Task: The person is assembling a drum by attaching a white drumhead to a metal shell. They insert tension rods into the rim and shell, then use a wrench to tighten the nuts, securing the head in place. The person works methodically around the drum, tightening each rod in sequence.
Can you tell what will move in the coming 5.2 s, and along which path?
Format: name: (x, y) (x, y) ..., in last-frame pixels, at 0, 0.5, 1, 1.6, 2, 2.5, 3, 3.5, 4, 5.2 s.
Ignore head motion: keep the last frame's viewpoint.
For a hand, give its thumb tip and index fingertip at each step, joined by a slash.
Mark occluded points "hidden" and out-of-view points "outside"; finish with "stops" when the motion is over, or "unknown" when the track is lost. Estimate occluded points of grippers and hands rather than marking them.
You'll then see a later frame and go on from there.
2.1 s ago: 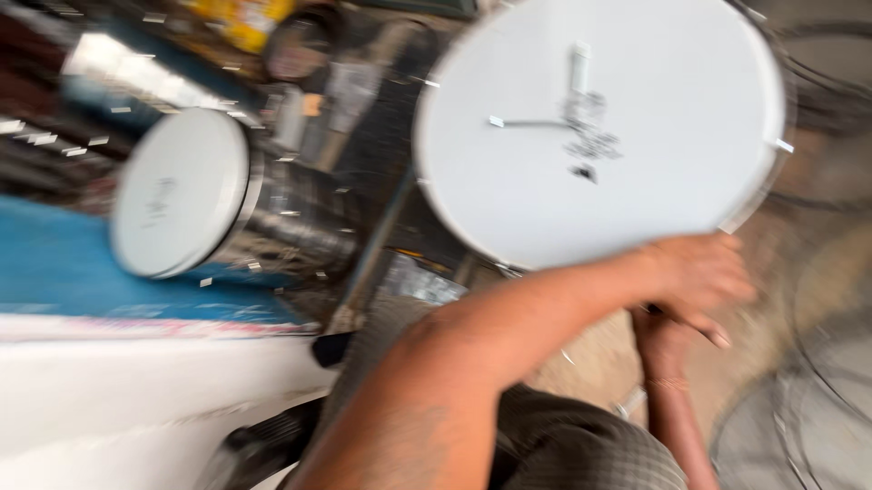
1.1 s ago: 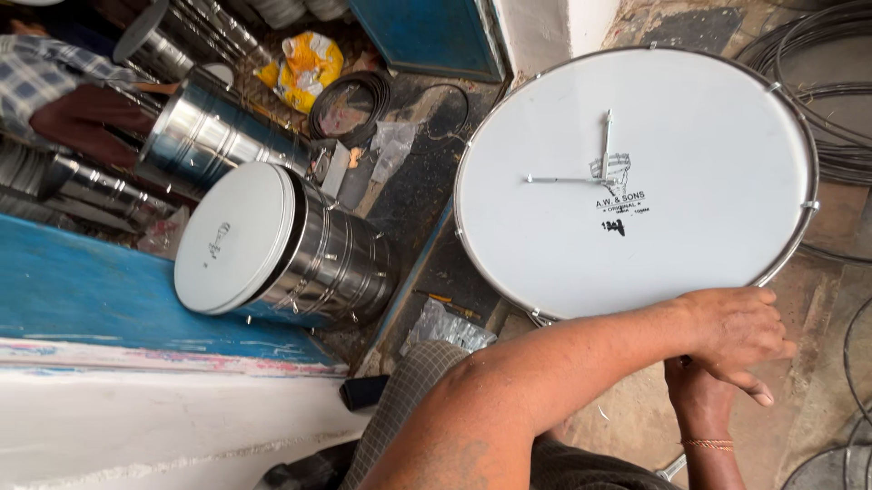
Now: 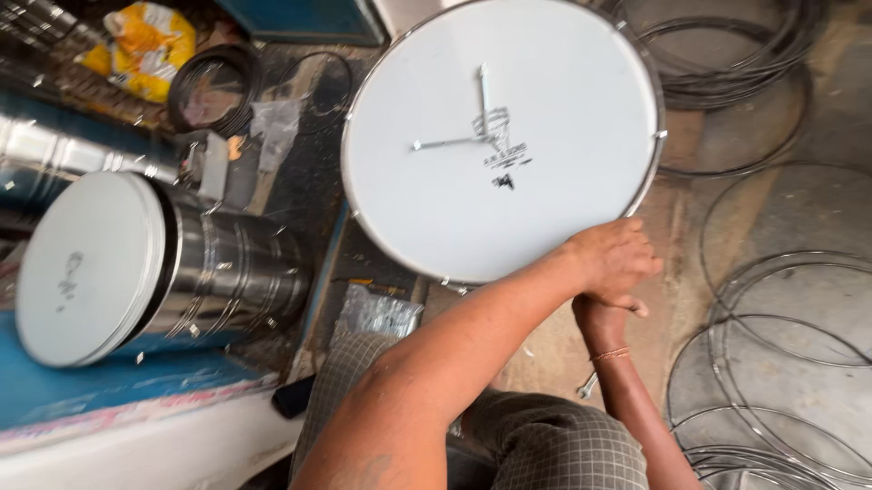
large steel drum with white drumhead: (501, 140) (507, 144) (472, 195) (472, 195) (472, 195) (472, 195) (472, 195) (472, 195) (458, 139) (485, 160)
small steel open-ended wrench: (590, 382) (590, 382) (590, 382) (590, 382) (590, 382) (590, 382) (590, 382) (590, 382) (597, 369) (509, 329)
silver tension rod bolt: (451, 143) (451, 143) (451, 143) (485, 162) (478, 181) (298, 240) hidden hidden hidden hidden
silver tension rod bolt: (485, 101) (485, 101) (485, 101) (524, 145) (468, 183) (294, 239) hidden hidden hidden hidden
left hand: (638, 317)/(640, 267) (661, 320)/(654, 275) (432, 202)/(440, 195) (522, 207)/(517, 208) (500, 185)/(504, 204) (317, 250)/(311, 244) (368, 343)/(355, 334) (340, 258)/(338, 255) (450, 275)/(445, 270) (587, 298)/(614, 234)
right hand: (586, 278)/(603, 250) (588, 285)/(596, 258) (565, 249)/(575, 234) (550, 179)/(552, 163) (505, 223)/(514, 193) (564, 241)/(578, 253) (627, 230)/(646, 240) (589, 367)/(609, 363) (588, 362)/(623, 362) (503, 321)/(499, 321)

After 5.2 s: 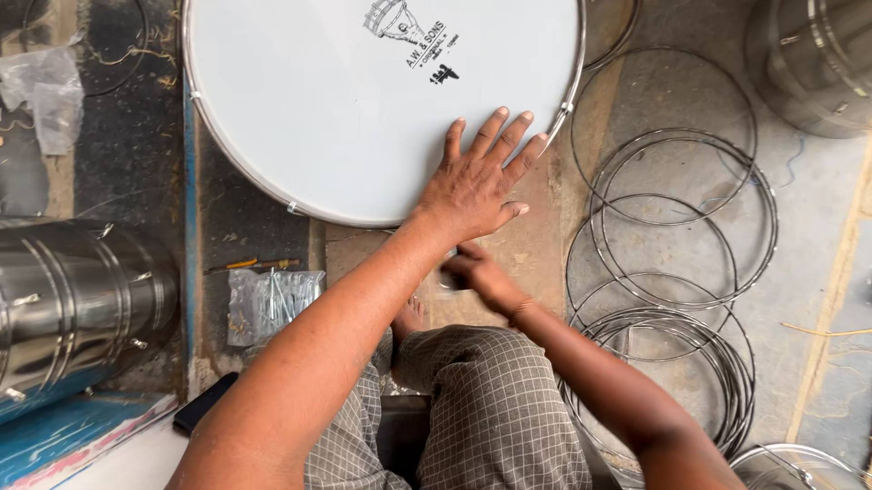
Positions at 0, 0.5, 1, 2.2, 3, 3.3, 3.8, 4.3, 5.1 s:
large steel drum with white drumhead: (384, 79) (389, 83) (390, 76) (405, 64) (484, 88) (471, 97) (387, 119) (376, 115) (440, 50)
small steel open-ended wrench: (452, 265) (480, 264) (457, 255) hidden hidden hidden (526, 282) (466, 288) hidden
left hand: (524, 213)/(541, 140) (517, 213)/(535, 142) (516, 209)/(535, 138) (514, 191)/(540, 153) (547, 205)/(606, 191) (498, 238)/(537, 219) (500, 228)/(479, 201) (554, 223)/(547, 145) (601, 211)/(610, 126)
right hand: (444, 259)/(439, 259) (476, 264)/(472, 263) (458, 251)/(451, 249) (537, 211)/(535, 209) unknown

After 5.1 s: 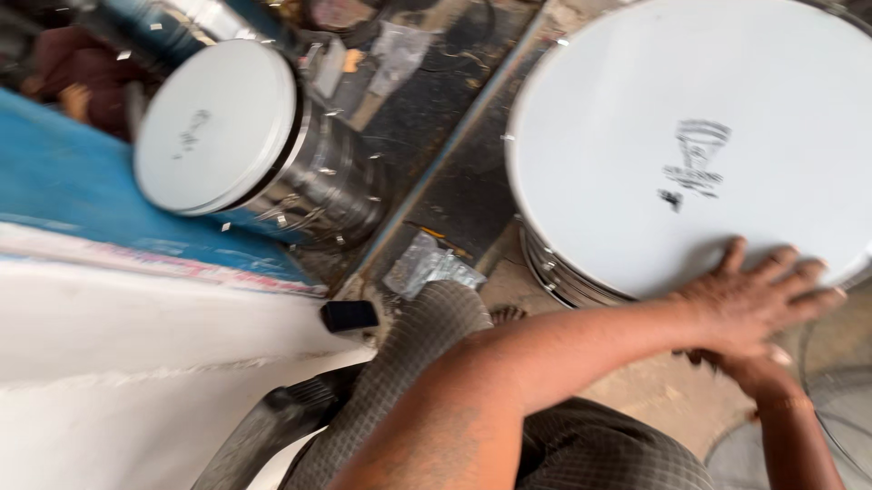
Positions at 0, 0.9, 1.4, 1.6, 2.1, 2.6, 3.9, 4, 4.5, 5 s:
large steel drum with white drumhead: (702, 150) (636, 163) (631, 167) (630, 169) (636, 162) (612, 167) (625, 165) (624, 170) (618, 170) (610, 177)
small steel open-ended wrench: hidden (599, 352) (622, 361) (645, 350) (700, 323) hidden hidden hidden hidden (700, 356)
left hand: (790, 363)/(848, 290) (733, 332)/(773, 268) (735, 328)/(771, 266) (731, 327)/(765, 268) (735, 331)/(773, 270) (740, 327)/(759, 253) (743, 331)/(763, 252) (738, 337)/(758, 257) (733, 333)/(752, 257) (741, 331)/(757, 248)
right hand: (685, 329)/(681, 322) (606, 336)/(597, 330) (623, 363)/(618, 353) (585, 327)/(580, 313) (708, 332)/(702, 328) (582, 321)/(575, 311) (605, 332)/(598, 323) (636, 336)/(625, 340) (576, 327)/(568, 318) (697, 345)/(686, 356)

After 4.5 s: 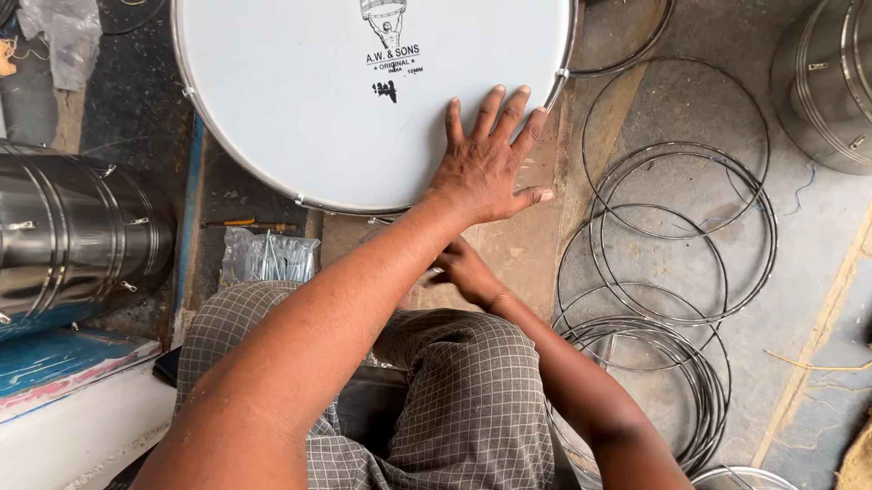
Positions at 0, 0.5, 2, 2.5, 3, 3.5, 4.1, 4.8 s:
large steel drum with white drumhead: (373, 73) (370, 84) (377, 63) (375, 52) (362, 38) (453, 104) (504, 126) (388, 37)
small steel open-ended wrench: hidden (547, 220) (512, 241) (521, 241) (541, 190) (485, 187) (484, 261) (425, 248)
left hand: (547, 196)/(537, 112) (550, 193)/(536, 102) (458, 228)/(458, 193) (439, 202)/(434, 173) (431, 182)/(423, 165) (425, 167)/(411, 161) (523, 189)/(519, 124) (535, 207)/(531, 113)
right hand: (427, 250)/(421, 243) (541, 212)/(537, 225) (511, 236)/(508, 231) (512, 212)/(512, 221) (508, 206)/(503, 211) (479, 194)/(481, 203) (475, 276)/(476, 267) (426, 246)/(426, 234)

